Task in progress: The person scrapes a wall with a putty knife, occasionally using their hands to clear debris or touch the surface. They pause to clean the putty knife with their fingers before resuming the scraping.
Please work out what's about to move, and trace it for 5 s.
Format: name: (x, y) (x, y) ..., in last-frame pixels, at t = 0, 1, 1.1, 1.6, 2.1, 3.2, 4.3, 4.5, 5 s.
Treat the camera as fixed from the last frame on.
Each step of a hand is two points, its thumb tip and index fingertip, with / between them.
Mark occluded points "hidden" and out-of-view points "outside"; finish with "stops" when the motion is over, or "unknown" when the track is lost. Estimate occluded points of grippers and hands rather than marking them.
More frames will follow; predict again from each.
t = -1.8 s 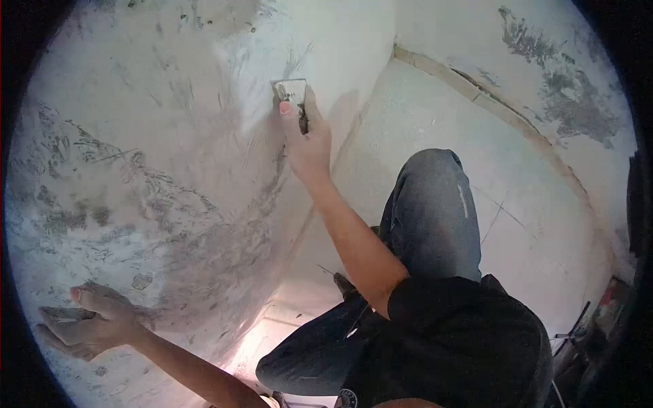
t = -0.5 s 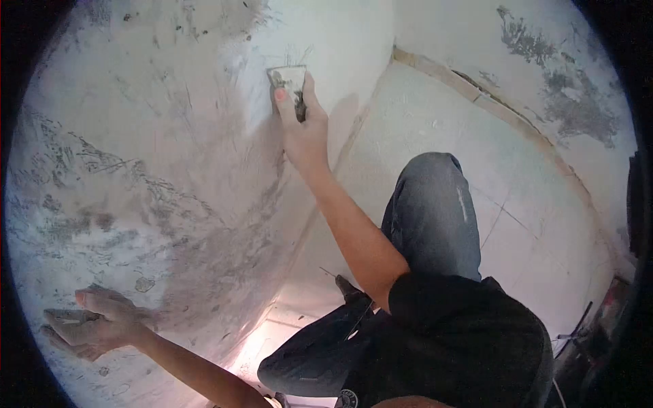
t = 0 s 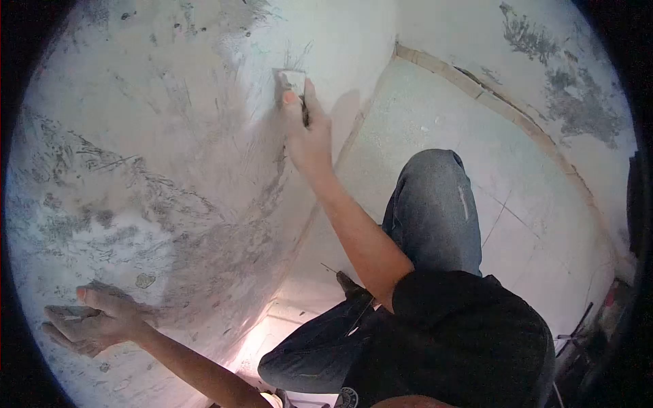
metal putty knife: (293, 85) (297, 83) (305, 89) (240, 268) (274, 281) (273, 279) (271, 271) stops
left hand: (85, 290)/(47, 304) (86, 286)/(48, 301) (80, 289)/(46, 304) (199, 281)/(186, 273) (272, 279)/(261, 272) (265, 287)/(268, 282) (267, 284)/(265, 276) (258, 289)/(265, 277) (259, 289)/(267, 280)
right hand: (288, 96)/(309, 86) (290, 85)/(313, 75) (301, 93)/(314, 88) (243, 291)/(234, 247) (283, 302)/(258, 272) (274, 272)/(258, 265) (274, 278)/(287, 262) (269, 271)/(286, 262) (275, 275)/(285, 269)

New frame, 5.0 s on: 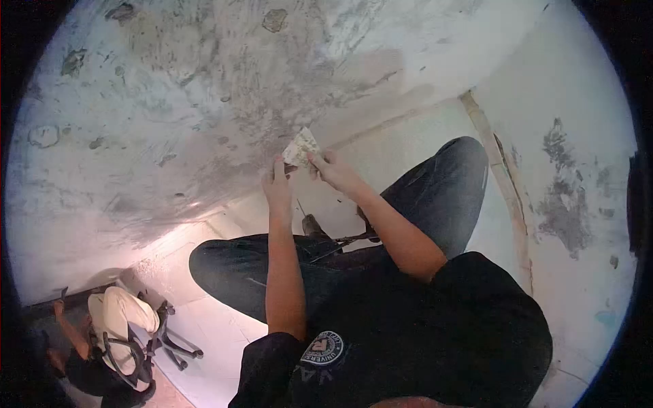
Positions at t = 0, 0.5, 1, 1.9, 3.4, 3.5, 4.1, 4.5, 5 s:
metal putty knife: (302, 149) (326, 144) (309, 140) (308, 146) (454, 51) (445, 50) stops
left hand: (281, 156)/(287, 156) (307, 166)/(292, 155) (304, 163)/(290, 153) (295, 151)/(296, 153) unknown
right hand: (309, 153)/(309, 160) (328, 138)/(325, 139) (312, 140)/(311, 142) (314, 164)/(328, 134) (458, 55)/(448, 60) (448, 55)/(442, 63) (457, 56)/(446, 59) (451, 56)/(441, 61) (451, 56)/(437, 60)

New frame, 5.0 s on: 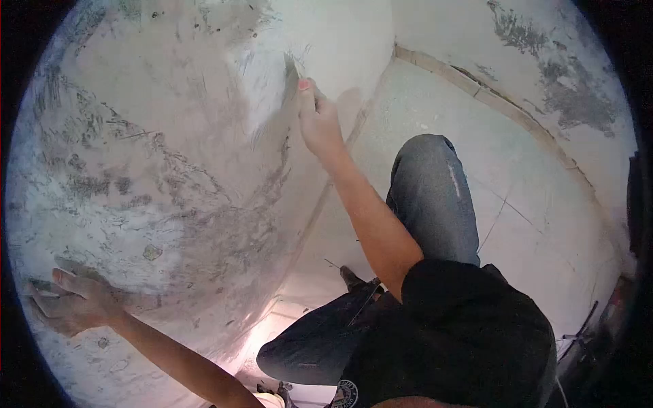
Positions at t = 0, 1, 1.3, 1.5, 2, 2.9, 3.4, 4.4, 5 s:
metal putty knife: (301, 69) (307, 64) (302, 63) (300, 59) (304, 62) (278, 216) (263, 274) (273, 288) (267, 274)
right hand: (303, 83)/(306, 86) (308, 78)/(315, 77) (303, 74)/(311, 73) (297, 75)/(306, 76) (304, 74)/(308, 74) (279, 220)/(281, 221) (268, 265)/(280, 278) (262, 293)/(251, 264) (274, 273)/(279, 254)

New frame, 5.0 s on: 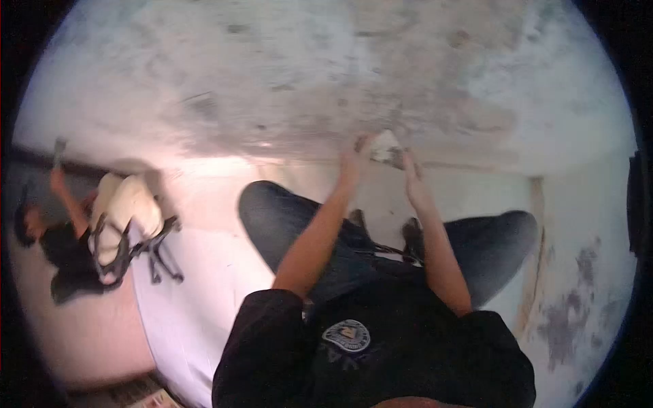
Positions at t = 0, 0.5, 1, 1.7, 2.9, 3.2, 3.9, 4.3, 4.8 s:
metal putty knife: (387, 149) (393, 144) (392, 150) (372, 148) (478, 140) (522, 142) (520, 134) (532, 137) (528, 136)
left hand: (372, 139)/(370, 137) (378, 142)/(375, 136) (378, 141)/(377, 131) (348, 124)/(380, 130) (389, 142)/(369, 105) (396, 77)/(356, 18) (352, 54)/(323, 52) (355, 59)/(322, 52) (369, 59)/(324, 37)
right hand: (406, 157)/(406, 153) (418, 151)/(412, 165) (423, 152)/(420, 167) (393, 165)/(392, 178) (473, 146)/(477, 142) (524, 147)/(520, 144) (523, 137)/(521, 137) (534, 145)/(529, 138) (533, 140)/(518, 134)

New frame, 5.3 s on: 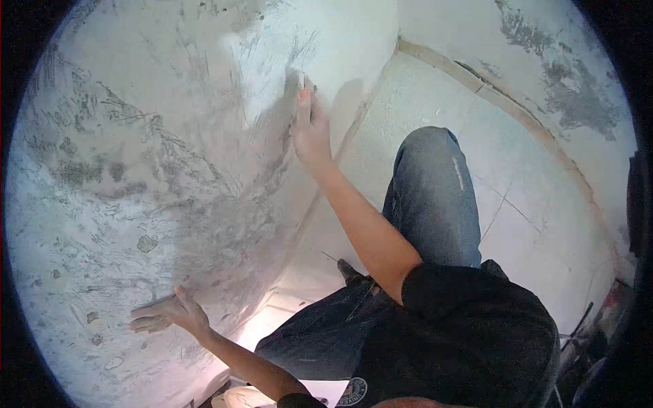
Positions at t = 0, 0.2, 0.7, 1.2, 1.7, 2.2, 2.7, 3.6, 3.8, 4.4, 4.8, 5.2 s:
metal putty knife: (302, 83) (298, 85) (312, 58) (319, 51) (312, 55) (313, 52) (304, 57) (313, 60) (312, 61) (304, 63) (220, 206) (218, 345)
left hand: (179, 283)/(159, 286) (178, 284)/(177, 292) (175, 286)/(171, 295) (174, 285)/(156, 293) (173, 284)/(157, 292) (175, 289)/(169, 293) (176, 288)/(159, 296) (174, 287)/(174, 295) (175, 290)/(169, 295) (177, 285)/(160, 293) (191, 294)/(141, 311) (189, 368)/(188, 309)
right hand: (297, 94)/(307, 84) (295, 94)/(303, 83) (312, 68)/(321, 62) (317, 60)/(324, 59) (309, 59)/(326, 54) (309, 58)/(326, 56) (301, 61)/(319, 56) (308, 63)/(328, 56) (306, 66)/(326, 63) (300, 69)/(320, 60) (224, 232)/(242, 130) (239, 360)/(178, 306)

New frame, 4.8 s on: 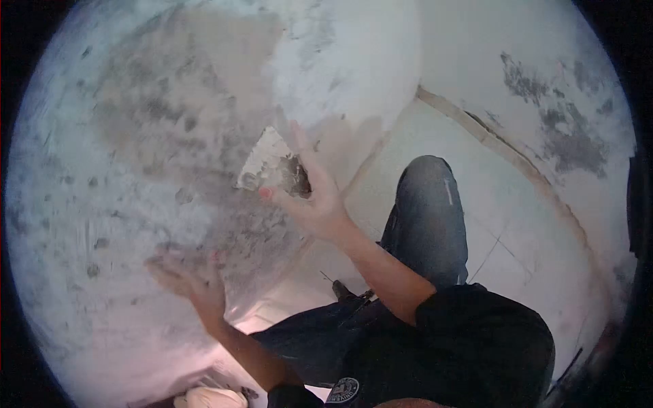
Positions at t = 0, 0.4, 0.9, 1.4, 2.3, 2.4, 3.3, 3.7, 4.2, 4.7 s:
metal putty knife: (272, 166) (228, 286) (220, 293) (216, 300) (275, 191) (311, 139) (332, 86) (333, 83) (333, 85) (334, 77)
left hand: (207, 253)/(154, 255) (191, 304)/(208, 254) (203, 296)/(211, 261) (199, 307)/(202, 272) (107, 270)/(64, 257) (85, 233)/(44, 232) (95, 194)/(51, 196) (96, 193)/(53, 191) (93, 190)/(50, 195) (96, 188)/(52, 191)
right hand: (271, 183)/(300, 121) (242, 307)/(210, 235) (237, 249)/(231, 202) (240, 271)/(225, 241) (264, 220)/(286, 146) (299, 154)/(327, 114) (322, 92)/(348, 87) (322, 89)/(350, 82) (322, 88)/(348, 81) (322, 83)/(352, 73)

